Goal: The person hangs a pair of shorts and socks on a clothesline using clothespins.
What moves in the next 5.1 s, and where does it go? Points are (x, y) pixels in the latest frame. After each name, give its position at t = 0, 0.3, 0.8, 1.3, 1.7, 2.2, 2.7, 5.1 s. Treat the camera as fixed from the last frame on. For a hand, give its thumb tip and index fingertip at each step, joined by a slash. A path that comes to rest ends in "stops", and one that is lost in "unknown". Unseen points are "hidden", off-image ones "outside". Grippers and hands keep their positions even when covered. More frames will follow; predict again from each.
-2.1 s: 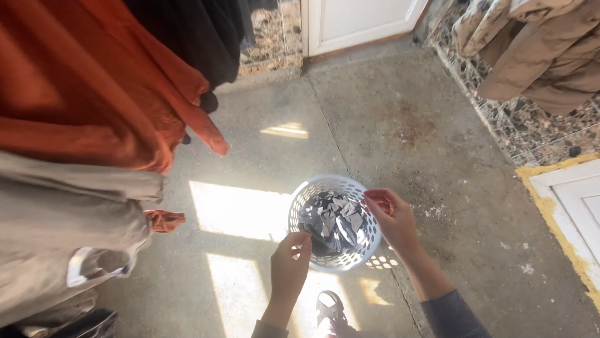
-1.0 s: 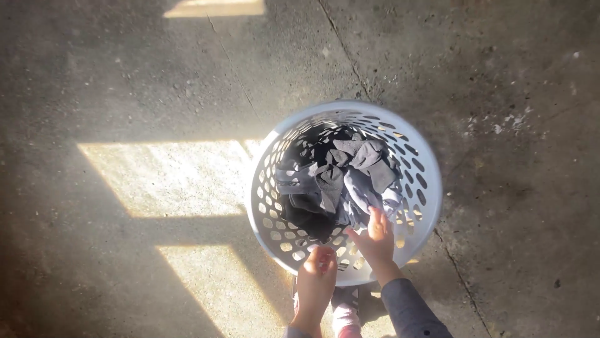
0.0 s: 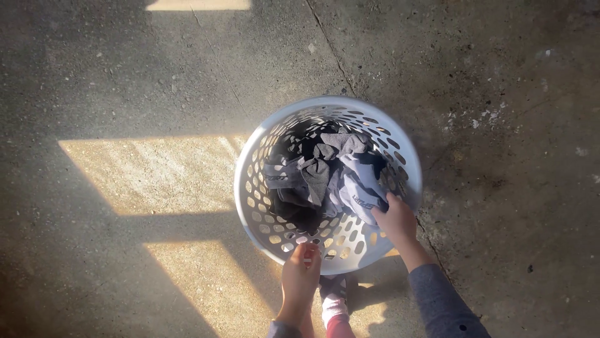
gray SPORT sock: (367, 174) (421, 172) (492, 158) (429, 206) (468, 222) outside hidden hidden
gray SPORT sock: (361, 194) (393, 204) (416, 206) (354, 280) outside outside hidden hidden
black sock with yellow stripe: hidden hidden (479, 210) (429, 182) (358, 144) hidden hidden hidden
left hand: (316, 251)/(319, 250) (293, 261)/(298, 257) (301, 266)/(303, 249) (282, 263)/(321, 220) (366, 337)/(383, 250) outside unknown
right hand: (375, 210)/(380, 205) (414, 221)/(420, 212) (456, 247)/(466, 212) (442, 321)/(435, 262) outside/(500, 293) unknown

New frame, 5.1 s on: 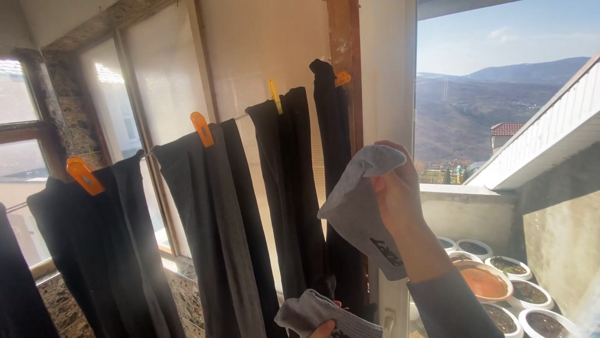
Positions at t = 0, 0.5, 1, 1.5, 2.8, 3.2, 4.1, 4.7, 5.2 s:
gray SPORT sock: (361, 207) (316, 118) (295, 87) (314, 109) stops
gray SPORT sock: hidden hidden (279, 215) (286, 192) (230, 214) (222, 190) (260, 189) (270, 202) (256, 208)
black sock with yellow stripe: hidden hidden (301, 212) (304, 191) (259, 193) (244, 143) (234, 139) (244, 151) (239, 147)
right hand: (374, 155)/(376, 146) (344, 57)/(340, 46) (303, 37)/(311, 20) (298, 103)/(294, 93) (266, 226)/(246, 199) (254, 134)/(234, 108) (236, 96)/(235, 91) (236, 100)/(220, 87) (219, 81)/(215, 69)

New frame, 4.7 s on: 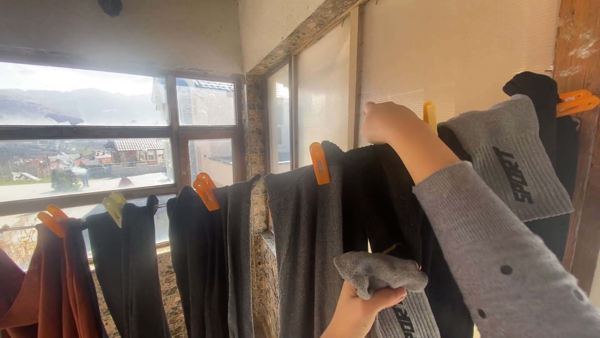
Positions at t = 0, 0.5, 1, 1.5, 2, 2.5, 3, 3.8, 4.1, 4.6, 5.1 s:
gray SPORT sock: (392, 289) (366, 295) (274, 304) (235, 231) (256, 191) (241, 214) (246, 217) (246, 217) (246, 217) hidden hidden
left hand: (404, 290)/(401, 262) (374, 277)/(364, 257) (259, 251)/(296, 247) (243, 241)/(280, 242) (266, 229)/(273, 239) (266, 248)/(273, 257) (248, 286)/(255, 289) outside outside outside outside
right hand: (381, 129)/(366, 112) (363, 107)/(362, 92) outside/(287, 307) (265, 148)/(265, 141) (277, 115)/(284, 107) (256, 144)/(262, 145) (241, 181)/(244, 176) outside/(183, 322) outside outside outside

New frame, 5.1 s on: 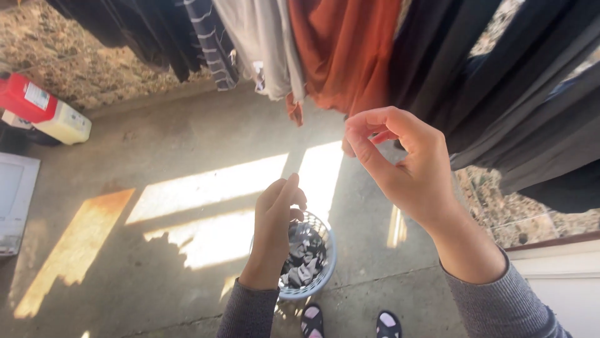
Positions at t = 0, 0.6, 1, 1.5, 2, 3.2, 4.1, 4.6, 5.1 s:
gray SPORT sock: hidden hidden hidden (292, 226) (298, 234) (280, 252) (276, 197) (262, 155) (268, 100)
small black sock: hidden hidden hidden hidden hidden (269, 264) (256, 242) (244, 209) (275, 163)
left hand: (297, 178)/(298, 206) (241, 222)/(249, 237) (249, 239)/(256, 248) (276, 252)/(282, 257) (287, 264)/(293, 267) (278, 264)/(278, 264) (263, 244)/(266, 236) (256, 208)/(251, 220) (287, 158)/(287, 144)
right hand: (352, 135)/(349, 134) (275, 186)/(275, 187) (284, 208)/(284, 204) (294, 244)/(305, 229) (289, 260)/(302, 239) (280, 270)/(285, 257) (287, 209)/(292, 206) (285, 157)/(290, 154) (303, 91)/(308, 88)

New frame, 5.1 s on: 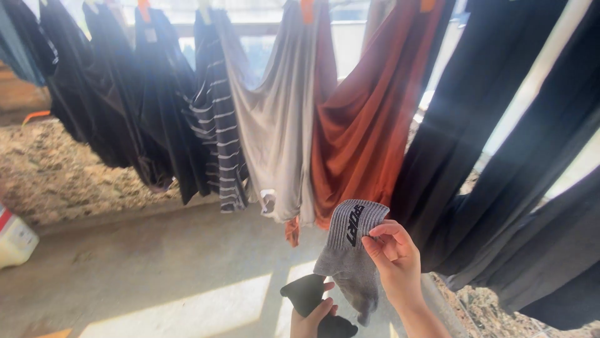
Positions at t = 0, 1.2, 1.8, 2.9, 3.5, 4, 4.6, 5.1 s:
gray SPORT sock: (352, 253) outside (590, 13) outside stops
small black sock: (314, 302) (523, 68) (536, 24) outside (462, 2) (444, 33) (378, 278) outside
left hand: (330, 298)/(322, 280) (569, 58)/(558, 40) (596, 3)/outside (470, 41)/(480, 25) (452, 29)/(450, 43) (443, 48)/(436, 58) (419, 92)/(416, 96) (379, 161)/(377, 164)
right hand: (366, 240)/(373, 239) outside outside outside outside (447, 18)/(440, 3) (447, 13)/(445, 2) (393, 132)/(393, 123)

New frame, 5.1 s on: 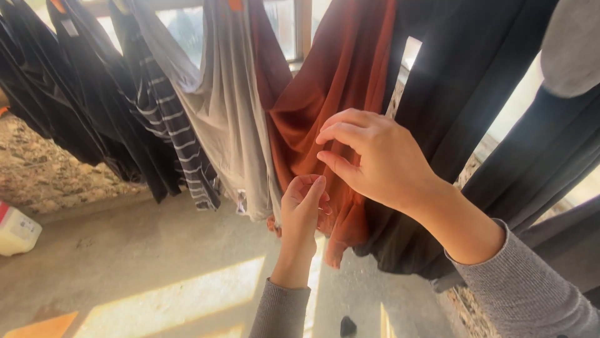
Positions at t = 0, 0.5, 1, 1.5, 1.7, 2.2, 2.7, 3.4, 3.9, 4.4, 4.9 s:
small black sock: (348, 327) (348, 327) (348, 327) (348, 327) (348, 327) (346, 330) (337, 334) outside outside outside outside
left hand: (321, 180)/(323, 181) (293, 266)/(296, 267) (297, 320)/(299, 323) outside outside outside outside outside outside outside outside
right hand: (323, 157)/(322, 145) (300, 256)/(297, 251) (307, 301)/(306, 300) (337, 329)/(337, 329) (342, 335)/(343, 336) outside/(349, 332) outside/(343, 337) outside outside outside outside

